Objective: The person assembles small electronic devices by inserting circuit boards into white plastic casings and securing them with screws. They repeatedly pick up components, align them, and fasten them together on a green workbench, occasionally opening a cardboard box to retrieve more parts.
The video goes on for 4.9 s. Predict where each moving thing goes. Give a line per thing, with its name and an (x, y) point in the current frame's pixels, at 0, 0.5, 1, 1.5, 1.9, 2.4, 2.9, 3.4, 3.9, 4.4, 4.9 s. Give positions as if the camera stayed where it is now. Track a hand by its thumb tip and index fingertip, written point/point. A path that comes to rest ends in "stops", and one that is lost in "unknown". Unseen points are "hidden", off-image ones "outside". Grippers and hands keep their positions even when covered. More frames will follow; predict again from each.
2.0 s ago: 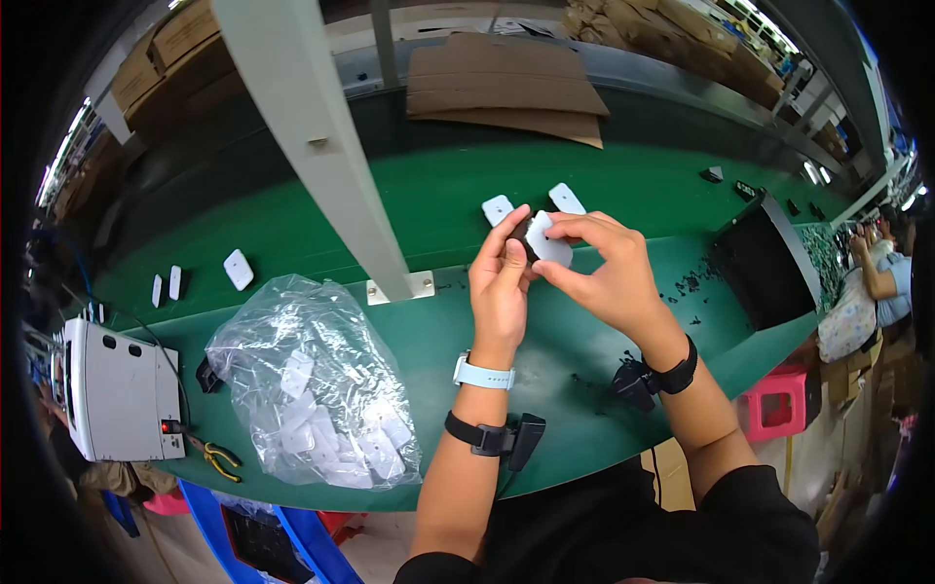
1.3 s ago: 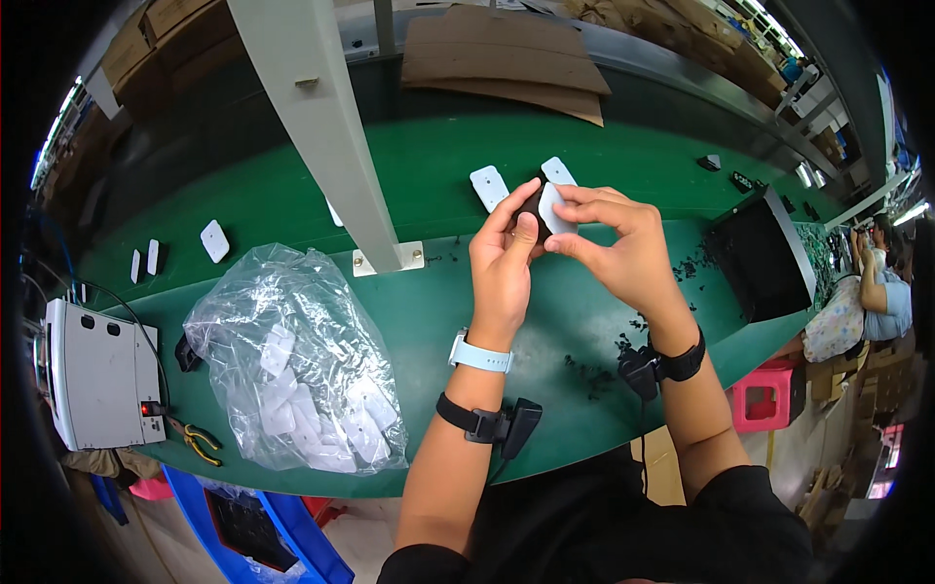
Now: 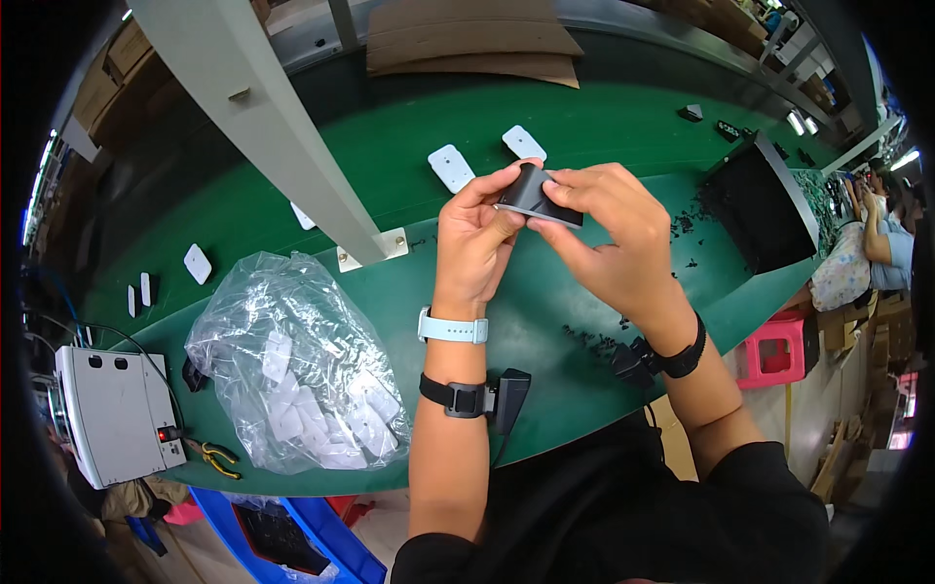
black device with white cover: (541, 197) (580, 143) (575, 140) (553, 140) stops
crumpled clear plastic bag: (297, 365) (297, 365) (297, 365) (297, 365) (294, 359) (271, 376) (225, 360) (179, 531) (301, 569) (306, 568) (313, 566)
pile of white cover plates: (324, 415) (324, 415) (324, 415) (324, 415) (324, 415) (340, 391) (393, 377) stops
left hand: (522, 213)/(514, 165) (508, 181)/(496, 171) (489, 182)/(489, 178) (497, 233)/(490, 229) (289, 399)/(252, 395) (192, 385)/(177, 365) (140, 363)/(87, 344) (201, 575)/outside outside (327, 552)/(337, 546) (307, 572)/(299, 575)
right hand: (547, 222)/(557, 189) (578, 148)/(579, 128) (581, 142)/(585, 136) (607, 212)/(612, 212) (607, 246)/(614, 243) (603, 249)/(609, 245) (601, 251)/(605, 250) (599, 251)/(604, 249) (602, 228)/(609, 231) (607, 217)/(613, 219) (609, 210)/(613, 211)

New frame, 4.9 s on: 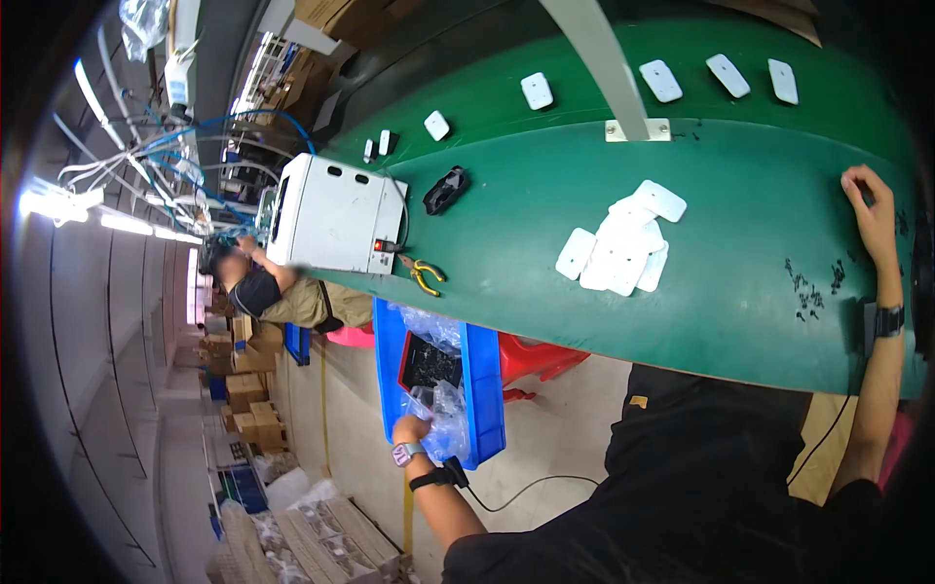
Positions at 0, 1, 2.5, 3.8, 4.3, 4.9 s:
crumpled clear plastic bag: (441, 416) hidden hidden (438, 441) stops
yellow-handled pliers: (419, 272) (419, 272) hidden (416, 274) (593, 285) (857, 464)
left hand: (431, 422)/(421, 422) (457, 376)/(459, 377) (839, 160)/(850, 109) (435, 274)/(415, 283) (613, 347)/(579, 344) (782, 457)/(798, 449)
right hand: (841, 178)/(844, 181) (869, 168)/(868, 164) (789, 479)/(809, 484) (823, 447)/(826, 445) (749, 446)/(766, 386) (838, 469)/(843, 455)

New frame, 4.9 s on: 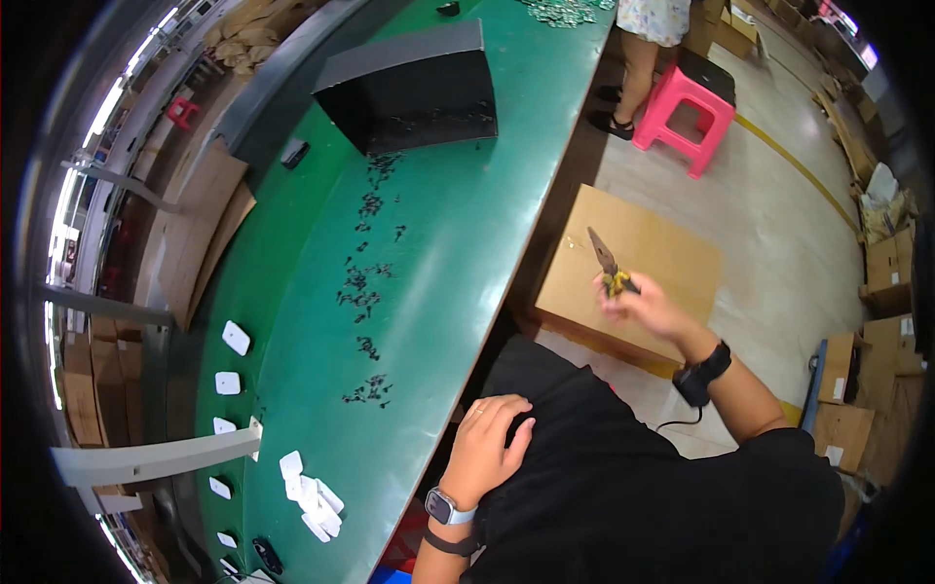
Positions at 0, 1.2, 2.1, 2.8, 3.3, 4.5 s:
yellow-handled pliers: (612, 269) (598, 250) (779, 353) (338, 521) outside hidden
left hand: (528, 421)/(522, 406) (511, 399)/(511, 391) (514, 395)/(513, 390) (326, 535)/(332, 518) outside (638, 326)/(633, 289)
right hand: (607, 302)/(597, 291) (597, 247)/(617, 257) (775, 349)/(783, 348) (600, 262)/(596, 254) (652, 286)/(653, 276) (634, 342)/(642, 323)

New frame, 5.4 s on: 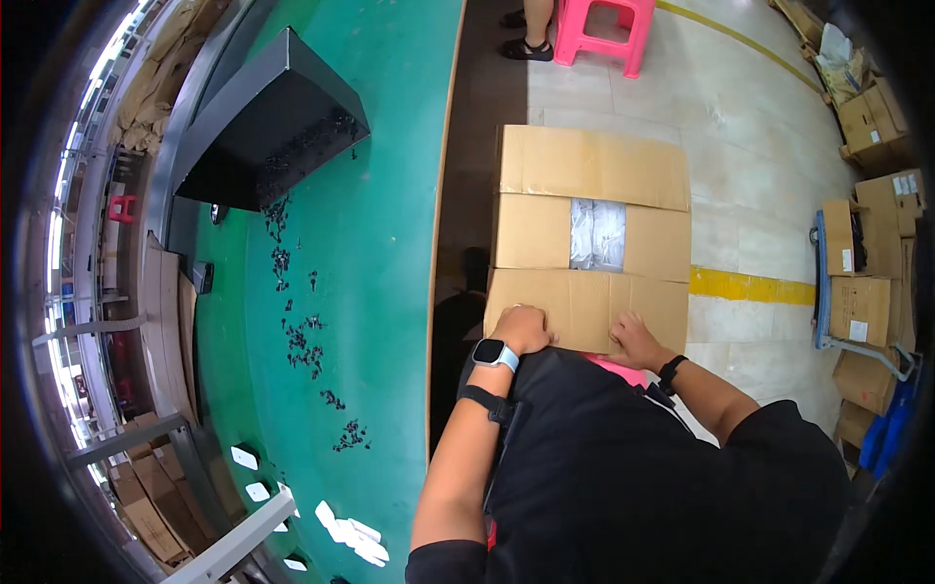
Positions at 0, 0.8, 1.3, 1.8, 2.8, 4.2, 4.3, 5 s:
cardboard box: (592, 238) (593, 235) (600, 238) (607, 245) stops
left hand: (556, 340)/(539, 332) (525, 270)/(480, 240) (519, 280)/(491, 257) (536, 275)/(502, 250) unknown
right hand: (603, 359)/(618, 340) (602, 194)/(583, 152) (610, 189)/(584, 157) (482, 201)/(465, 183) (483, 186)/(477, 186) (478, 179)/(472, 173) (482, 177)/(476, 171) (494, 147)/(494, 148)

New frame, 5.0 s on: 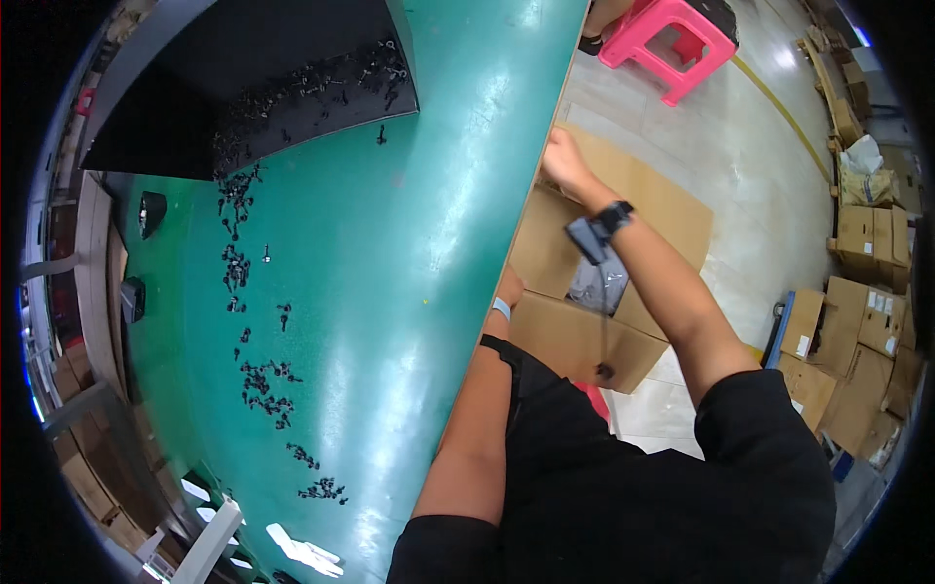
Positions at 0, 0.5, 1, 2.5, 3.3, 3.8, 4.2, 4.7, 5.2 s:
cardboard box: (602, 266) (608, 266) (608, 270) (610, 250) (611, 231) (595, 229) (594, 236) (602, 241) (606, 238)
full bag of white plates: (603, 283) (603, 283) (603, 283) (603, 283) (603, 283) (603, 283) (603, 283) (603, 283) (644, 256)
left hand: (515, 282)/(497, 255) (531, 282)/(495, 244) (516, 279)/(486, 248) (530, 279)/(524, 251) (578, 306)/(574, 289) (477, 271)/(451, 233) (482, 274)/(432, 249) (489, 253)/(459, 244) (460, 254)/(452, 256)
right hand: (534, 141)/(531, 141) (641, 230)/(639, 192) (680, 282)/(704, 268) (691, 203)/(704, 192) (666, 112)/(681, 111) (627, 203)/(641, 186) (698, 266)/(702, 252) (696, 288)/(688, 289) (647, 222)/(662, 204)

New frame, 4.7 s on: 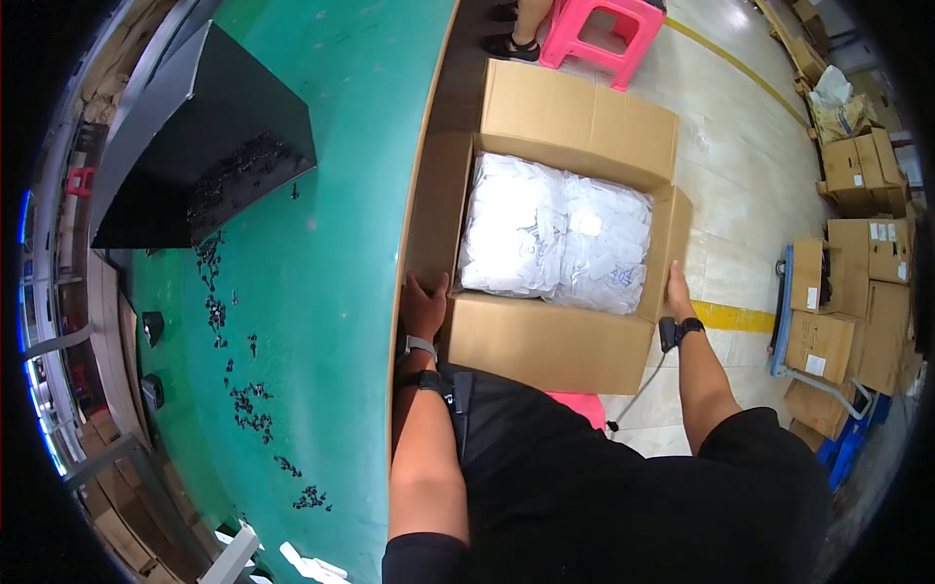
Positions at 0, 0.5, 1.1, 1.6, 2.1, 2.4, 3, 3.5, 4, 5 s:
pile of white cover plates: (313, 566) (313, 566) (313, 566) (313, 566) (313, 566) (313, 566) (318, 567) (311, 559) (303, 578) (300, 550)
cardboard box: (555, 238) (557, 234) (515, 240) stops
full bag of white plates: (603, 245) (600, 242) (567, 278) (642, 311) outside outside outside outside stops
black plastic housing: (152, 391) (152, 391) (152, 391) (152, 391) (152, 391) (152, 391) (152, 391) (152, 391) (152, 391) (152, 474)
left hand: (447, 276)/(422, 274) (423, 283)/(419, 286) (512, 338)/(501, 314) (545, 434)/(531, 393) (456, 571)/(379, 535) outside outside outside (344, 571)/(327, 575) (165, 468)/(148, 466)
right hand: (669, 259)/(664, 262) (599, 207)/(611, 186) (597, 224)/(598, 201) (685, 207)/(692, 207) unknown

